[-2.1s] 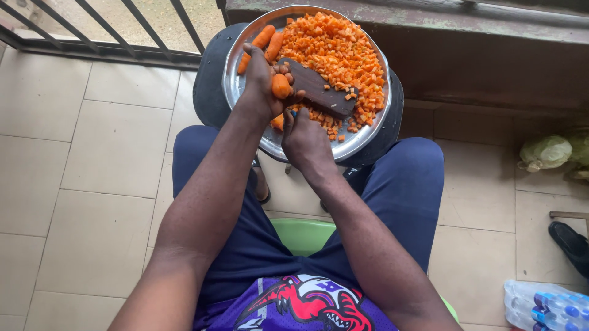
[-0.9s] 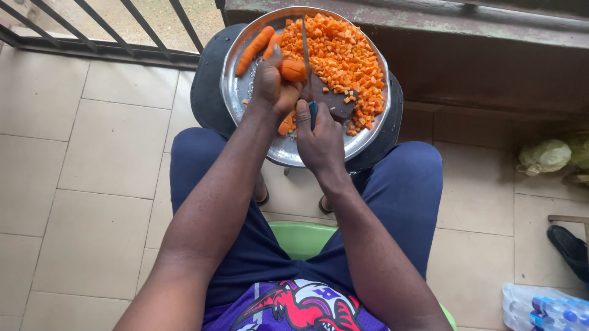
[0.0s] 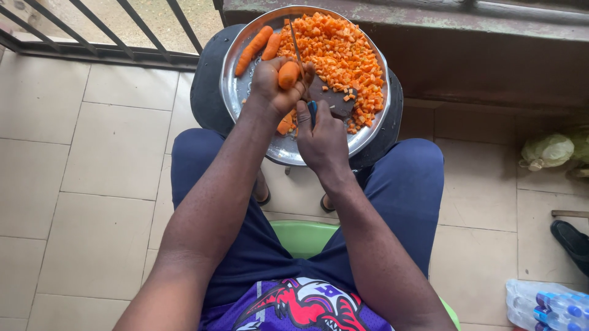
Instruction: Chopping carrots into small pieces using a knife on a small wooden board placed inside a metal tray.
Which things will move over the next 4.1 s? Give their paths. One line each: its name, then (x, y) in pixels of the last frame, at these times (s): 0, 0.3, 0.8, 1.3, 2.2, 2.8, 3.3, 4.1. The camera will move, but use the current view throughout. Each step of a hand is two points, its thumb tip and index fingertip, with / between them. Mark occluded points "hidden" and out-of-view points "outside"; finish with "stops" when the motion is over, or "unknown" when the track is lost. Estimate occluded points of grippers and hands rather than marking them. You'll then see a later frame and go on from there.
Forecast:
knife with blue handle: (303, 76) (297, 80) (289, 90) stops
left hand: (285, 57)/(300, 57) (272, 56)/(285, 53) (271, 52)/(278, 50) (270, 52)/(277, 52) (278, 59)/(282, 56) (284, 60)/(289, 58) (279, 56)/(289, 56) (278, 60)/(290, 63)
right hand: (299, 104)/(310, 116) (295, 107)/(306, 121) (294, 110)/(306, 122) (293, 113)/(306, 121) stops

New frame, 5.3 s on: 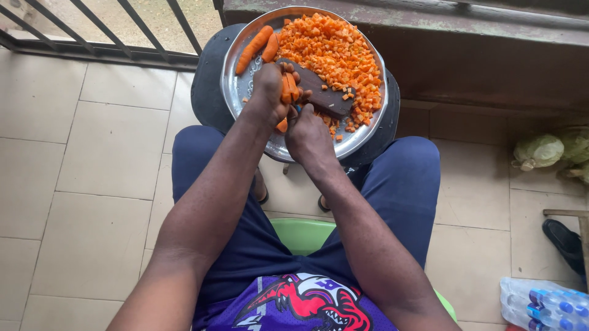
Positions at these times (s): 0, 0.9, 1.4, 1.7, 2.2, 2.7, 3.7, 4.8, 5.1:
knife with blue handle: (291, 99) (289, 85) (285, 86) stops
thick carrot with lengthwise cuts: (288, 88) (283, 74) (281, 75) (281, 77) (285, 80) (287, 84) (287, 88) (294, 91) (296, 93)
left hand: (279, 67)/(292, 68) (275, 56)/(284, 53) (271, 58)/(278, 56) (270, 62)/(276, 57) (270, 62)/(277, 58) (270, 63)/(277, 61) (260, 48)/(278, 56) (247, 52)/(285, 71) (252, 53)/(287, 73)
right hand: (289, 107)/(303, 114) (294, 107)/(299, 124) (289, 110)/(294, 126) (286, 113)/(295, 125) (286, 112)/(296, 122) (285, 111)/(295, 120) (286, 113)/(293, 123) (290, 110)/(298, 119) (290, 111)/(297, 113)

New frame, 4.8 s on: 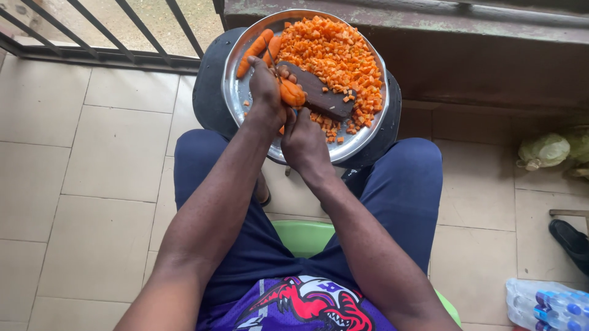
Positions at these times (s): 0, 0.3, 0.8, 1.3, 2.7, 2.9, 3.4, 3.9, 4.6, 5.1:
knife with blue handle: (280, 86) (282, 90) (284, 76) (282, 75) (330, 69) (315, 82) (306, 96) (305, 86) (302, 86) (306, 91)
thick carrot with lengthwise cuts: (292, 93) (294, 95) (297, 89) (297, 88) (289, 76) (293, 77) (291, 75) stops
left hand: (245, 55)/(283, 73) (250, 56)/(285, 74) (262, 55)/(288, 72) (258, 55)/(286, 71) (287, 81)/(288, 66) (293, 83)/(294, 70) (293, 78)/(295, 70) stops
right hand: (288, 112)/(296, 120) (288, 112)/(295, 114) (292, 102)/(296, 104) (291, 102)/(294, 101) (334, 84)/(326, 110) (319, 101)/(322, 113) (307, 119)/(318, 127) (305, 105)/(314, 116) (302, 105)/(312, 113) (307, 114)/(316, 124)

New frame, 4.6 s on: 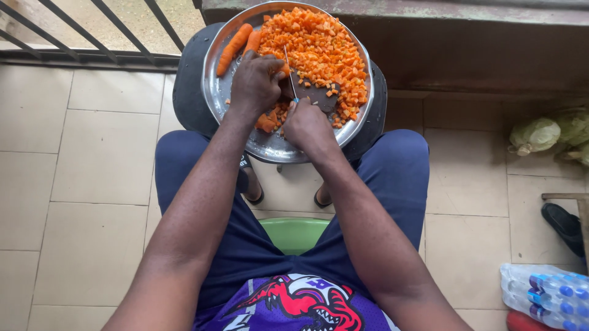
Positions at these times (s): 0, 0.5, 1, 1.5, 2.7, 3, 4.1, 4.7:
knife with blue handle: (292, 82) (295, 87) (293, 78) (296, 93) (305, 90) (340, 85) (339, 94) (337, 76)
right hand: (292, 101)/(303, 109) (297, 110)/(307, 120) (292, 99)/(303, 108) (296, 114)/(307, 124) (312, 105)/(320, 117) (364, 95)/(372, 103) (359, 97)/(368, 92) (358, 81)/(371, 79)

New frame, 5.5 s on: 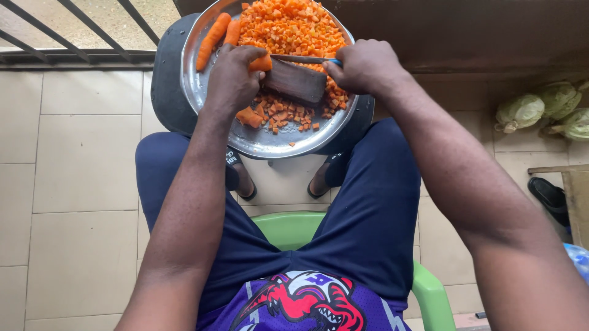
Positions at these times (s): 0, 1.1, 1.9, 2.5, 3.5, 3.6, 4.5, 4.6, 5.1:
knife with blue handle: (308, 60) (312, 34) (289, 41) (300, 44) (278, 73) (277, 72) (282, 85) (281, 78) (279, 80)
right hand: (325, 67)/(342, 66) (321, 58)/(332, 54) (305, 59)/(310, 55) (314, 57)/(313, 46) (280, 104)/(292, 106) (281, 102)/(291, 105) (286, 114)/(301, 114) (284, 105)/(298, 106) (284, 112)/(297, 111)

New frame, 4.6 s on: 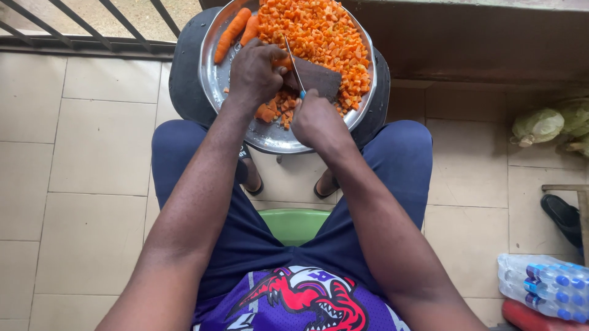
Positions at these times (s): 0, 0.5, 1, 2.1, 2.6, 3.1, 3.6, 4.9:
right hand: (297, 100)/(311, 103) (297, 107)/(309, 107) (295, 110)/(306, 108) (291, 107)/(306, 100) (290, 98)/(305, 97) (288, 96)/(303, 97) (287, 97)/(302, 97) (288, 109)/(303, 113)

